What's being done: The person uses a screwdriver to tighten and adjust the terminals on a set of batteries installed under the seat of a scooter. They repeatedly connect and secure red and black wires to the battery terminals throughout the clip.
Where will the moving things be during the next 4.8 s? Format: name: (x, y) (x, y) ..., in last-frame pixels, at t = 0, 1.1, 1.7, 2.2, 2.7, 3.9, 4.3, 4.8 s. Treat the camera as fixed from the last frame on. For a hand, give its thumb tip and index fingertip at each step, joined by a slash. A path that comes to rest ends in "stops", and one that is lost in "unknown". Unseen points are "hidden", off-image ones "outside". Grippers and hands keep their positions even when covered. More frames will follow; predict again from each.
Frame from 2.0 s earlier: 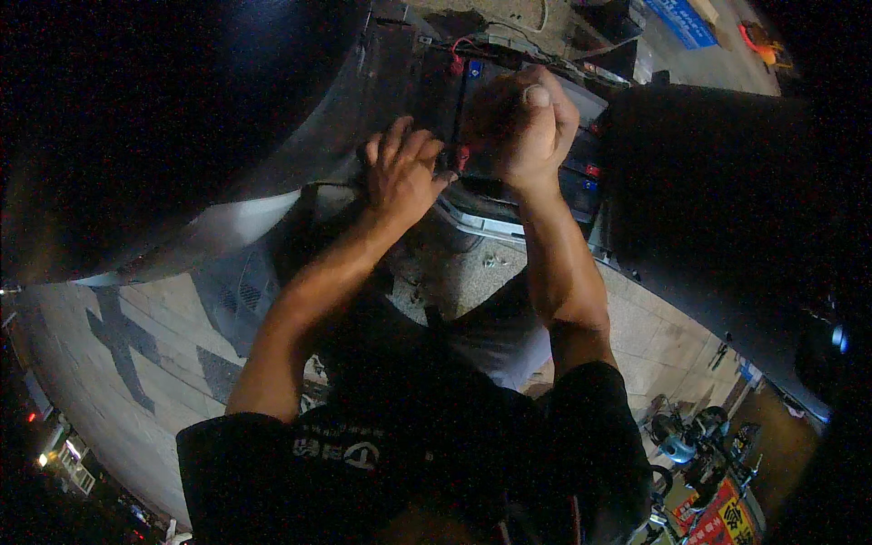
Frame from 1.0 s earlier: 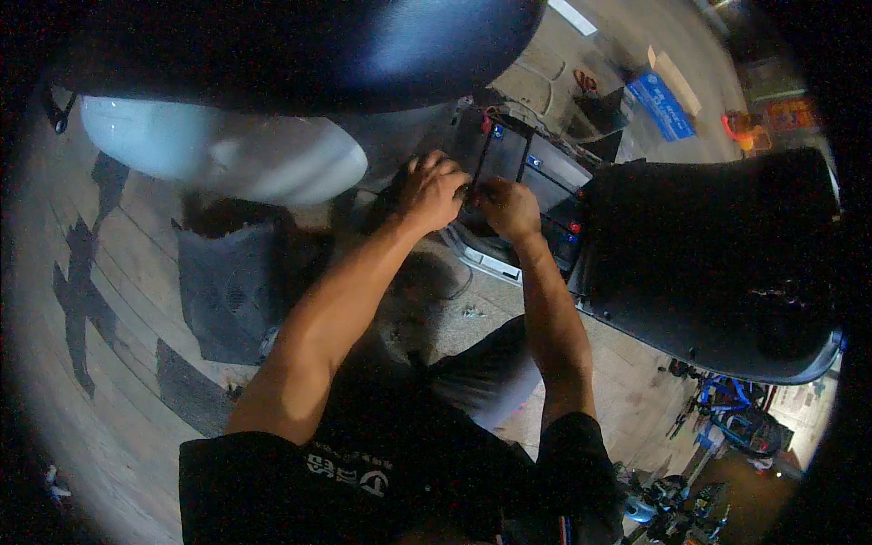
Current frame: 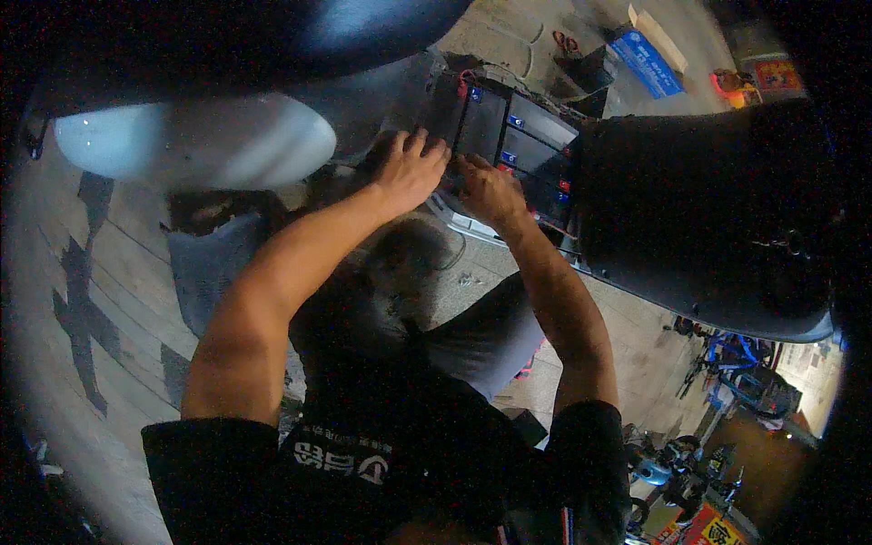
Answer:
red-handled screwdriver: (540, 219) hidden (466, 313) hidden hidden (461, 317) (462, 316) (455, 316)
battery jumper wire with red and black caps: hidden hidden hidden (396, 276) (411, 278) (411, 273) (415, 271) (424, 270)
left hand: (430, 170)/(445, 149) (431, 166)/(449, 141) (442, 260)/(449, 248) (377, 258)/(367, 253) (407, 249)/(398, 247) (409, 233)/(401, 224) (409, 233)/(404, 224) (427, 247)/(423, 241)
right hand: (464, 189)/(458, 156) (471, 301)/(471, 296) (417, 294)/(418, 278) (431, 292)/(435, 288) (426, 293)/(428, 280) (437, 296)/(435, 276) (438, 293)/(432, 277) (437, 295)/(433, 286)

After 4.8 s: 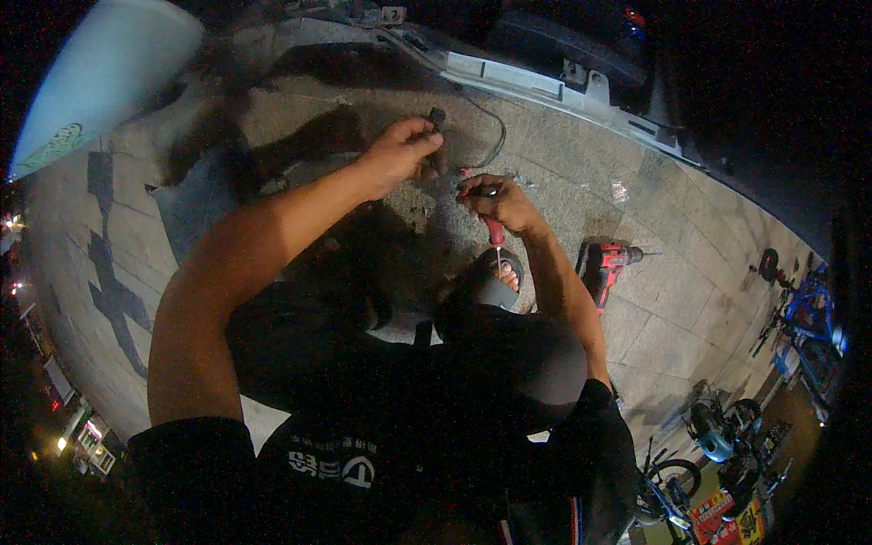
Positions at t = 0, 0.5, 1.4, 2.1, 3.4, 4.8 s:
red-handled screwdriver: (496, 234) (519, 220) hidden (504, 159) (521, 57) outside
battery jumper wire with red and black caps: (444, 172) (451, 180) (467, 201) (443, 168) (444, 130) outside
short curled jumper wire with red cap: (428, 169) (410, 154) stops
left hand: (439, 136)/(436, 130) (420, 245)/(438, 243) (455, 154)/(450, 151) (455, 139)/(467, 103) (469, 86)/(483, 70) outside
right hand: (468, 206)/(462, 195) (468, 208)/(463, 199) (528, 190)/(532, 175) (489, 170)/(478, 144) (503, 57)/(498, 38) unknown

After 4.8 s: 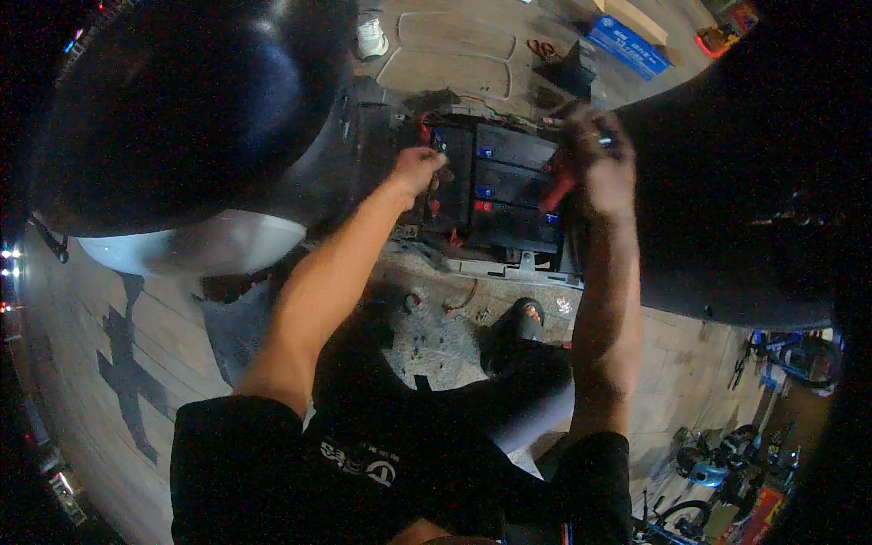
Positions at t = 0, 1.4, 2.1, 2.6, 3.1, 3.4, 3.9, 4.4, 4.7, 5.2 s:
red-handled screwdriver: (559, 188) (475, 109) (474, 113) (479, 106) (480, 111) (484, 110) (487, 112) (451, 104) (430, 105) (449, 108)
battery jumper wire with red and black caps: (447, 202) (454, 188) (458, 188) (463, 192) (463, 197) (463, 198) (467, 200) (467, 199) (455, 198) (464, 199)
left hand: (447, 157)/(447, 165) (443, 138)/(442, 152) (449, 139)/(454, 151) (456, 143)/(454, 154) (454, 147)/(450, 155) (459, 150)/(455, 153) (460, 152)/(455, 159) (455, 155)/(458, 167) (426, 150)/(423, 158) (449, 155)/(446, 162)
right hand: (572, 123)/(571, 109) (491, 74)/(495, 66) (491, 85)/(489, 83) (497, 66)/(498, 69) (499, 78)/(498, 79) (510, 72)/(507, 77) (508, 81)/(508, 79) (457, 87)/(454, 62) (439, 82)/(433, 62) (454, 86)/(455, 61)

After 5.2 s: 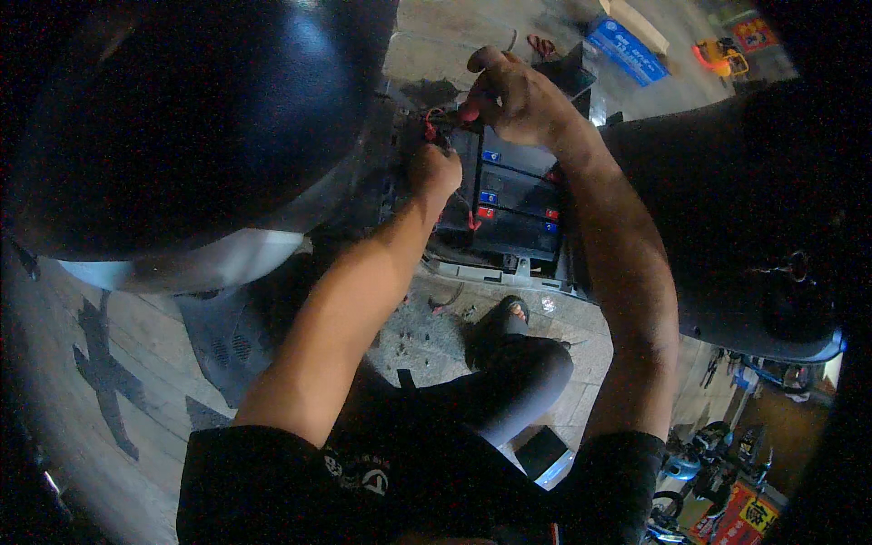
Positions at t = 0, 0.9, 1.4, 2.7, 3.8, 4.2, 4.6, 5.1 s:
left hand: (450, 153)/(446, 160) (450, 160)/(446, 145) (447, 158)/(448, 152) (449, 158)/(449, 148) (451, 162)/(449, 151) (441, 168)/(436, 155) (454, 164)/(447, 145) (459, 169)/(452, 147)
right hand: (478, 88)/(482, 63) (487, 86)/(496, 66) (497, 89)/(495, 65) (489, 87)/(487, 60) (484, 87)/(482, 65) (470, 95)/(470, 77) (481, 97)/(479, 102) (482, 107)/(490, 89)

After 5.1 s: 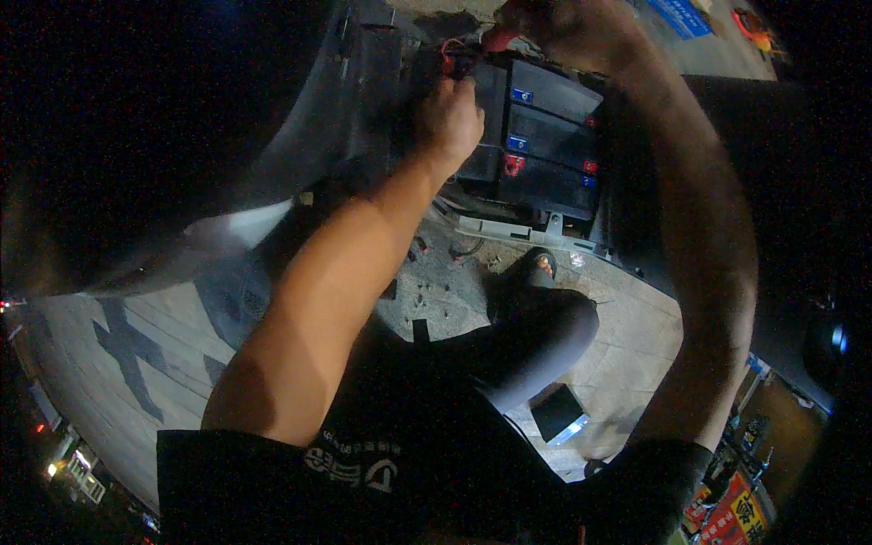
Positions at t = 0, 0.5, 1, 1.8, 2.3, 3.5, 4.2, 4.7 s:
red-handled screwdriver: (499, 38) (501, 24) (501, 38) (495, 29) (497, 17) hidden hidden (491, 309)
battery jumper wire with red and black caps: (486, 146) (484, 145) (483, 148) (487, 149) (483, 144) (488, 142) (471, 134) (472, 134)
left hand: (478, 109)/(469, 83) (472, 111)/(463, 82) (472, 111)/(463, 81) (474, 115)/(464, 82) (469, 109)/(457, 75) (475, 104)/(465, 88) (471, 96)/(458, 77) (458, 97)/(449, 71)
right hand: (507, 40)/(517, 18) outside outside outside outside (475, 78)/(463, 63) (478, 115)/(476, 104) (490, 270)/(499, 261)

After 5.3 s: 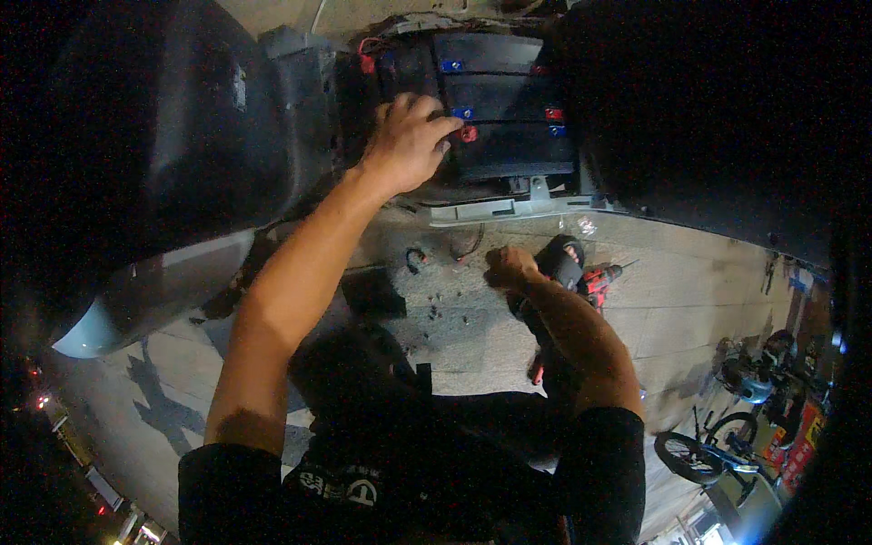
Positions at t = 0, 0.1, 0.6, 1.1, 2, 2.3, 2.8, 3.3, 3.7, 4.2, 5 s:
red-handled screwdriver: hidden hidden hidden hidden (553, 189) (609, 106) (512, 111) (516, 111) (506, 115) (508, 117) (512, 120)
battery jumper wire with red and black caps: (456, 129) (464, 130) (463, 130) (468, 132) (475, 135) (471, 134) stops
left hand: (443, 145)/(458, 122) (449, 144)/(463, 122) (459, 135)/(457, 116) (464, 135)/(462, 122) (468, 142)/(474, 128) (465, 142)/(466, 129) (470, 141)/(467, 128) (471, 141)/(469, 130) (468, 138)/(467, 127) (467, 135)/(467, 122) (463, 132)/(464, 122)
right hand: (493, 275)/(494, 268) (486, 289)/(493, 281) (488, 150)/(493, 139) (488, 139)/(501, 135) (488, 133)/(494, 131) (661, 30)/(658, 17) (561, 39)/(550, 24) (561, 42)/(549, 27) (541, 63)/(530, 56) (565, 64)/(552, 47) (564, 71)/(563, 64)

